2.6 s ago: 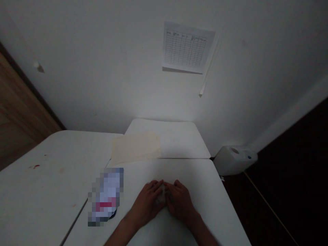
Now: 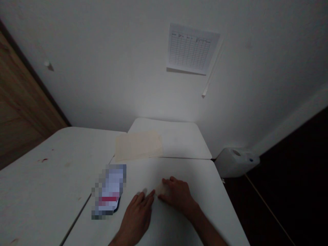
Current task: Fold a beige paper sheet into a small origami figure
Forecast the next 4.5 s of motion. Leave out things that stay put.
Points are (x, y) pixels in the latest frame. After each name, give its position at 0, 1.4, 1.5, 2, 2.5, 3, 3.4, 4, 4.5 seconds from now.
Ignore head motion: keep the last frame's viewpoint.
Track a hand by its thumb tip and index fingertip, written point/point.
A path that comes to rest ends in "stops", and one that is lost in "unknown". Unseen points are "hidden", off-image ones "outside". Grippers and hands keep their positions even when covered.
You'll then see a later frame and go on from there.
folded beige origami paper: (159, 191) (167, 191) (167, 191) (168, 191) (167, 191) (168, 191) (166, 189) (164, 187) (166, 186)
left hand: (146, 208)/(157, 194) (164, 199)/(168, 188) (164, 201)/(167, 188) (164, 203)/(167, 189) (163, 199)/(169, 187) (163, 198)/(168, 188) (161, 196)/(163, 184) (161, 192)/(164, 180) (165, 186)/(168, 186)
right hand: (160, 198)/(162, 181) (172, 201)/(167, 197) (172, 202)/(167, 198) (174, 201)/(170, 196) (174, 192)/(169, 184) (176, 195)/(170, 187) (173, 189)/(170, 183) (169, 187)/(166, 183) (168, 187)/(168, 186)

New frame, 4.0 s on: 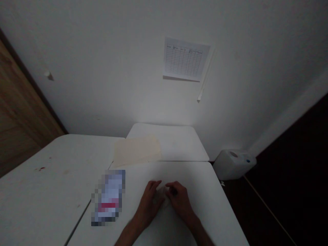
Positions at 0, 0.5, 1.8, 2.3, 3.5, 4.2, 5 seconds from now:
left hand: (160, 197)/(163, 184) (165, 190)/(167, 189) (158, 190)/(159, 188) (160, 188)/(160, 182) (161, 191)/(162, 183) (160, 193)/(165, 192) (163, 199)/(168, 194)
right hand: (168, 191)/(166, 187) (168, 190)/(167, 190) (177, 191)/(175, 189) (171, 193)/(172, 188) (174, 186)/(170, 184) (175, 190)/(171, 191) (178, 200)/(170, 193)

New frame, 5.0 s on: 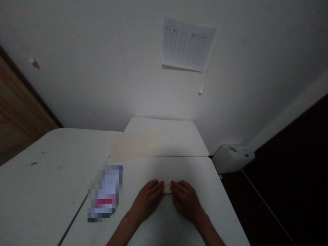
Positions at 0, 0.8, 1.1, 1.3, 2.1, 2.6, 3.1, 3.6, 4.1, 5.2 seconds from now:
left hand: (162, 194)/(167, 189) (157, 193)/(161, 190) (163, 188)/(165, 187) (167, 186)/(169, 184) (168, 188)/(170, 191) (164, 187)/(166, 188) (163, 187)/(164, 189) (161, 186)/(162, 187) (159, 185)/(159, 188) (163, 187)/(170, 184)
right hand: (176, 195)/(169, 188) (175, 188)/(173, 182) (175, 186)/(174, 178) (173, 186)/(173, 180) (172, 189)/(172, 191) (175, 185)/(175, 188) (172, 187)/(171, 186) (172, 186)/(172, 188) (172, 187)/(171, 188) (174, 182)/(171, 181)

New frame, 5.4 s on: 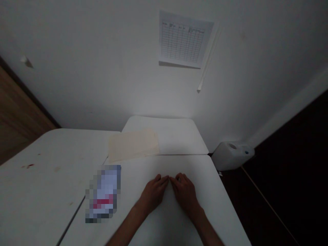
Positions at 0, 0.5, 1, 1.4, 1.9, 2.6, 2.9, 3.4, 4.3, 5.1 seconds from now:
folded beige origami paper: (169, 184) (171, 184) (169, 183) (168, 184) (170, 184) (164, 183) (161, 184) (156, 185) (152, 187) (160, 184)
left hand: (161, 187)/(170, 181) (160, 187)/(169, 181) (161, 185)/(165, 184) (159, 188)/(167, 183) (160, 187)/(167, 184) (157, 190)/(164, 184) (153, 191)/(158, 185) (147, 195)/(153, 185) (139, 206)/(147, 195) (147, 200)/(155, 190)
right hand: (174, 181)/(170, 179) (181, 189)/(177, 186) (177, 187)/(174, 186) (175, 189)/(171, 179) (182, 192)/(179, 188) (170, 186)/(166, 179) (170, 186)/(166, 178) (163, 184)/(158, 182) (159, 192)/(152, 184) (166, 197)/(158, 187)

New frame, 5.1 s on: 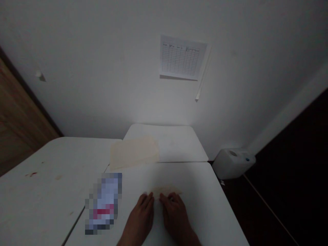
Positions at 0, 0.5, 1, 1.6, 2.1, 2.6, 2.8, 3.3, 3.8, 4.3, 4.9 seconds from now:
folded beige origami paper: (161, 193) (164, 192) (161, 190) (168, 190) (167, 194) (166, 195) (165, 196) (165, 197) (165, 196) (166, 203) (167, 203)
left hand: (147, 210)/(155, 199) (150, 204)/(155, 201) (148, 203)/(160, 192) (159, 197)/(160, 191) (158, 191)/(158, 195) (160, 191)/(161, 187) (160, 191)/(162, 196) (163, 189)/(163, 196) (162, 191)/(161, 198) (161, 195)/(162, 202) (162, 196)/(159, 203)
right hand: (167, 206)/(159, 196) (182, 203)/(174, 190) (166, 200)/(159, 189) (181, 193)/(178, 182) (175, 187)/(174, 183) (174, 187)/(171, 188) (171, 187)/(172, 178) (169, 190)/(168, 191) (171, 189)/(170, 191) (169, 182)/(168, 181) (172, 183)/(170, 186)

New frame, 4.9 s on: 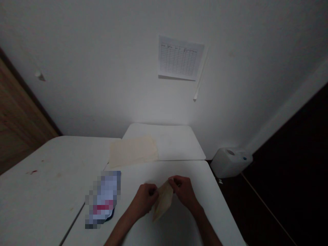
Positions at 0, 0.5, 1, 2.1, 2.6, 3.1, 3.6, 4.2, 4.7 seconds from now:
folded beige origami paper: (164, 200) (163, 192) (163, 187) (160, 189) (159, 190) (160, 190) (163, 195) (159, 196) (161, 192)
left hand: (160, 193)/(157, 200) (160, 189)/(159, 195) (152, 190)/(153, 199) (149, 187)/(151, 191) (146, 186)/(150, 191) (147, 186)/(152, 187) (156, 183)/(156, 178) (156, 188)/(156, 198) (162, 193)/(157, 195)
right hand: (170, 180)/(167, 184) (174, 178)/(170, 180) (176, 181)/(173, 183) unknown

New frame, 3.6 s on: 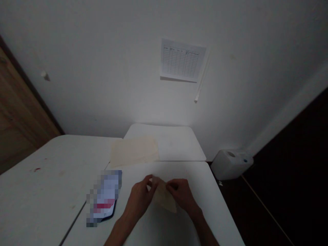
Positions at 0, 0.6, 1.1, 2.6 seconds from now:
left hand: (156, 183)/(156, 178) (157, 188)/(156, 199) (162, 193)/(157, 195) (161, 189)/(159, 197)

